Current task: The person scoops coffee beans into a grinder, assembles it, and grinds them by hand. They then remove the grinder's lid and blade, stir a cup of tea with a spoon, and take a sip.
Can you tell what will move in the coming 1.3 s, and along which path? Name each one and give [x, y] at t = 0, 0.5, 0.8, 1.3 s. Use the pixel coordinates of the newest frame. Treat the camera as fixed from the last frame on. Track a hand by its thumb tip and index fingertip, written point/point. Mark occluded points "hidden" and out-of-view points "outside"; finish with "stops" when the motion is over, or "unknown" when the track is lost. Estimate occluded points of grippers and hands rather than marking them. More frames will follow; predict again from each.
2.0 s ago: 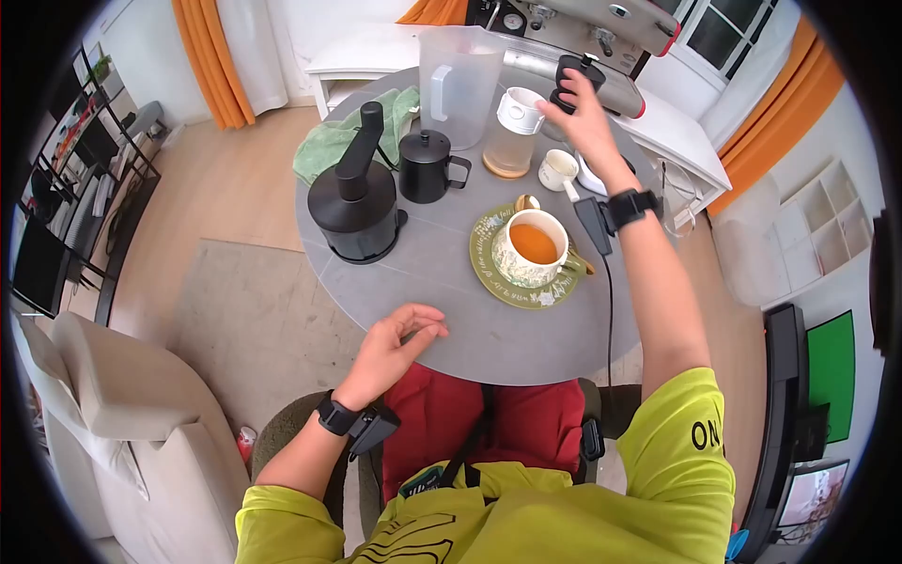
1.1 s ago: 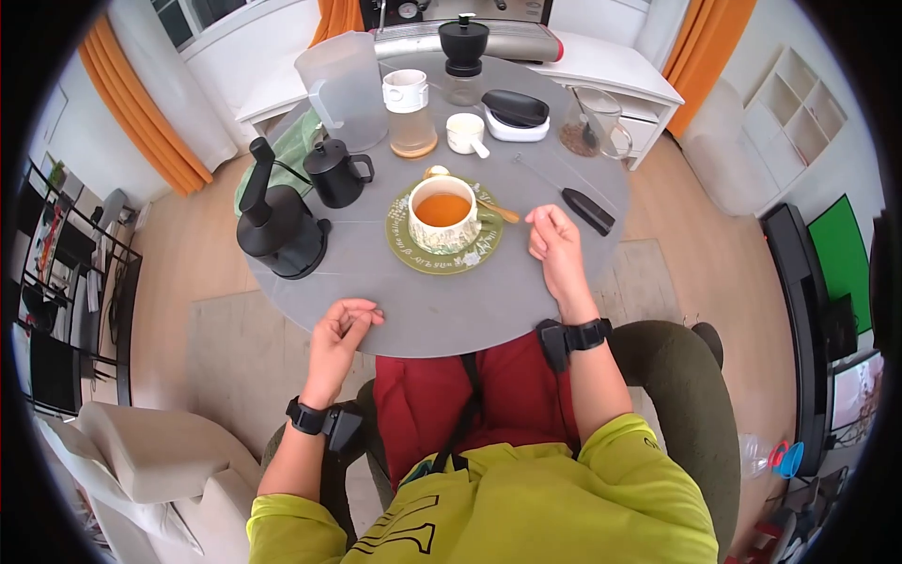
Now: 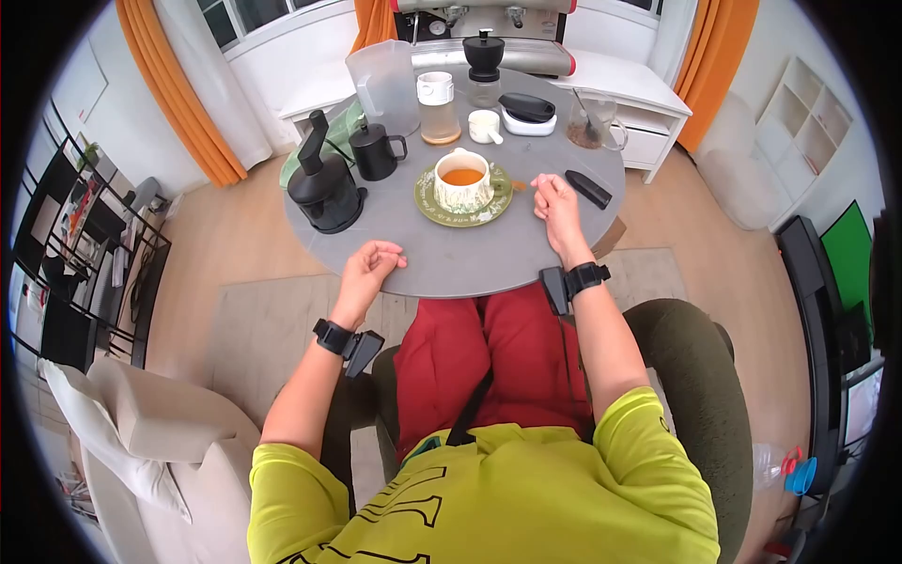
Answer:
black handheld milk frother: [581, 183] [579, 181] [578, 178] [521, 58]
right hand: [540, 175]/[534, 183] [586, 183]/[593, 171] [576, 191]/[583, 177] [534, 67]/[528, 46]

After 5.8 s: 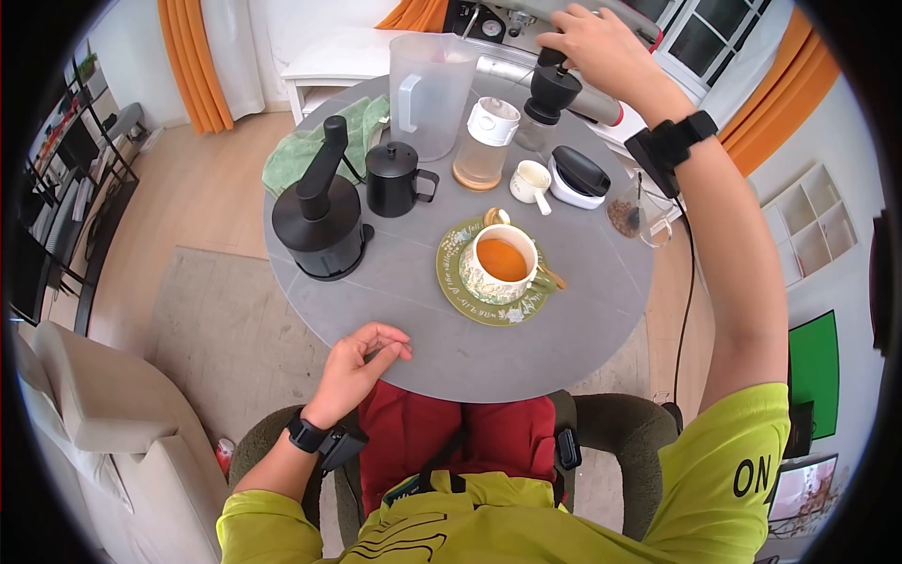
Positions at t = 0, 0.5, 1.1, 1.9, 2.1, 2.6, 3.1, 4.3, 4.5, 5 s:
black handheld milk frother: [552, 51] [610, 111] [625, 238] [603, 272] [599, 274] [599, 277] [605, 274] [503, 378] [500, 387] [509, 388]
right hand: [570, 62]/[560, 49] [613, 121]/[613, 99] [619, 248]/[624, 230] [598, 281]/[611, 267] [595, 285]/[609, 270] [594, 287]/[610, 273] [598, 284]/[613, 271] [517, 388]/[499, 368] [509, 400]/[501, 375] [512, 405]/[517, 373]

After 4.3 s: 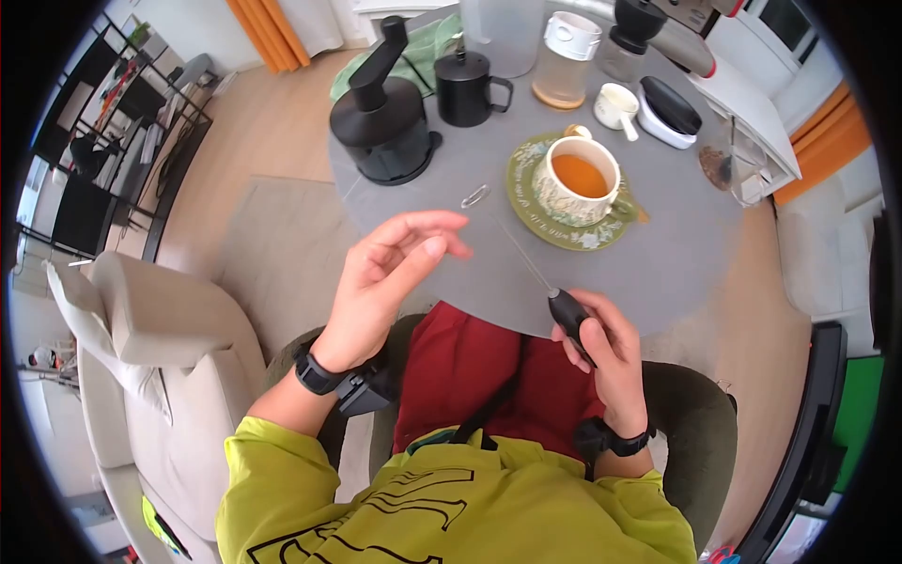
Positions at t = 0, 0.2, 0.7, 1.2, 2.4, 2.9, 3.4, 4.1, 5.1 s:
black handheld milk frother: [564, 307] [559, 315] [569, 318] [575, 314] [566, 316] [570, 315] [583, 307] [570, 310] [537, 328]
left hand: [438, 241]/[457, 228] [428, 242]/[447, 219] [437, 245]/[456, 221] [444, 244]/[459, 230] [445, 247]/[459, 233] [446, 247]/[461, 235] [447, 248]/[464, 235] [454, 257]/[470, 245] [487, 321]/[508, 313]
right hand: [579, 321]/[562, 295] [566, 332]/[562, 302] [569, 340]/[580, 301] [575, 336]/[573, 296] [556, 332]/[580, 294] [557, 332]/[583, 292] [571, 331]/[585, 288] [556, 331]/[577, 287] [524, 350]/[539, 304]

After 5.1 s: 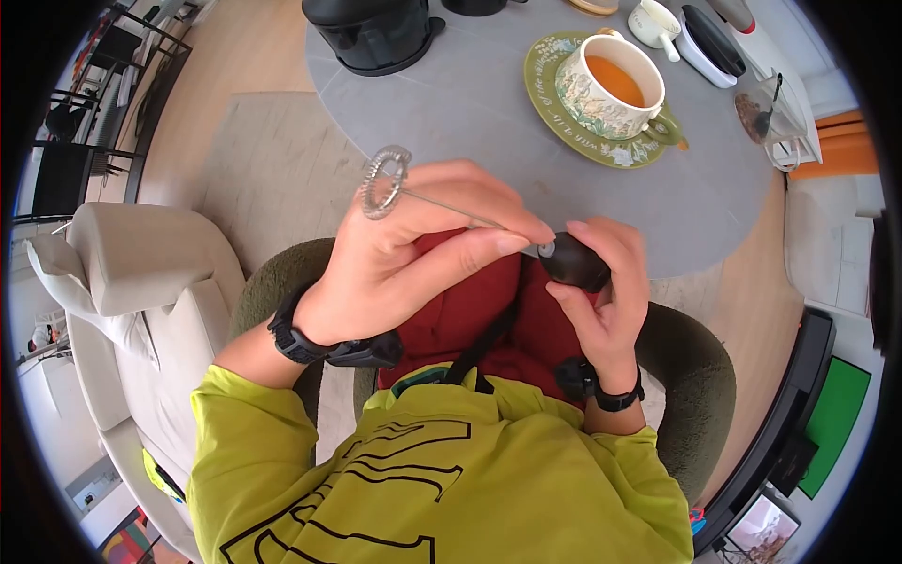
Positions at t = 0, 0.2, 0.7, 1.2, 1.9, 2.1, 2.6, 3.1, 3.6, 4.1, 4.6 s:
black handheld milk frother: [561, 257] [567, 254] [583, 251] [581, 242] [735, 174] [726, 173] [721, 169] [723, 169] stops
left hand: [504, 244]/[534, 235] [504, 245]/[535, 230] [508, 247]/[541, 221] [505, 243]/[542, 215] [459, 152]/[482, 140] [458, 153]/[478, 142] [461, 151]/[477, 141] [477, 149]/[490, 143] [464, 146]/[479, 149] [458, 145]/[475, 147] [457, 142]/[470, 145]
right hand: [540, 283]/[569, 226] [544, 288]/[563, 225] [574, 285]/[568, 215] [579, 275]/[569, 211] [735, 188]/[750, 171] [728, 188]/[742, 172] [724, 186]/[739, 170] [722, 185]/[741, 166] [816, 137]/[815, 131] [747, 41]/[751, 34] outside

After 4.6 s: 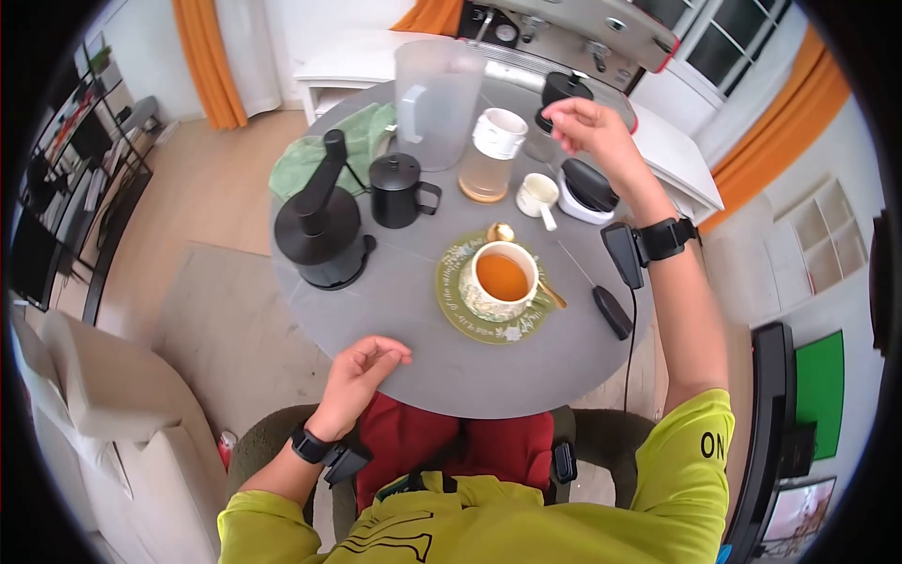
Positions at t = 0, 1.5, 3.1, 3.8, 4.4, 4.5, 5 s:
black measuring spoon: hidden [647, 216] [653, 220] [671, 214] [644, 186] [635, 186] [625, 178]
right hand: [553, 120]/[545, 120] [654, 196]/[648, 187] [674, 210]/[671, 213] [703, 225]/[697, 223] [681, 193]/[675, 190] [672, 190]/[666, 188] [646, 173]/[646, 170]

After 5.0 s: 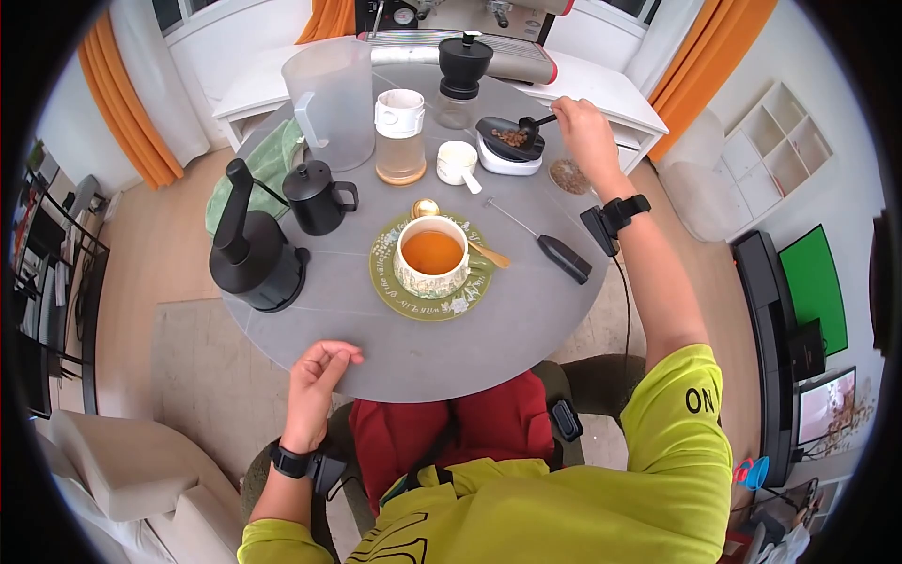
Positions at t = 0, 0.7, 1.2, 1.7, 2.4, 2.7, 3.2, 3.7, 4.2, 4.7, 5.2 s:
black measuring spoon: [541, 121] [617, 149] hidden hidden hidden hidden hidden hidden hidden hidden hidden
black oval bean tray: [509, 138] [509, 138] [509, 138] [505, 136] [507, 120] [508, 124] [431, 40] [351, 41] [395, 13] [517, 123] [508, 134]
right hand: [560, 110]/[559, 106] [647, 132]/[644, 134] [549, 117]/[556, 104] [500, 150]/[518, 116] [502, 137]/[525, 97] [505, 141]/[525, 101] [428, 56]/[450, 9] [372, 45]/[347, 3] [395, 34]/outside [520, 143]/[525, 98] [508, 148]/[521, 112]

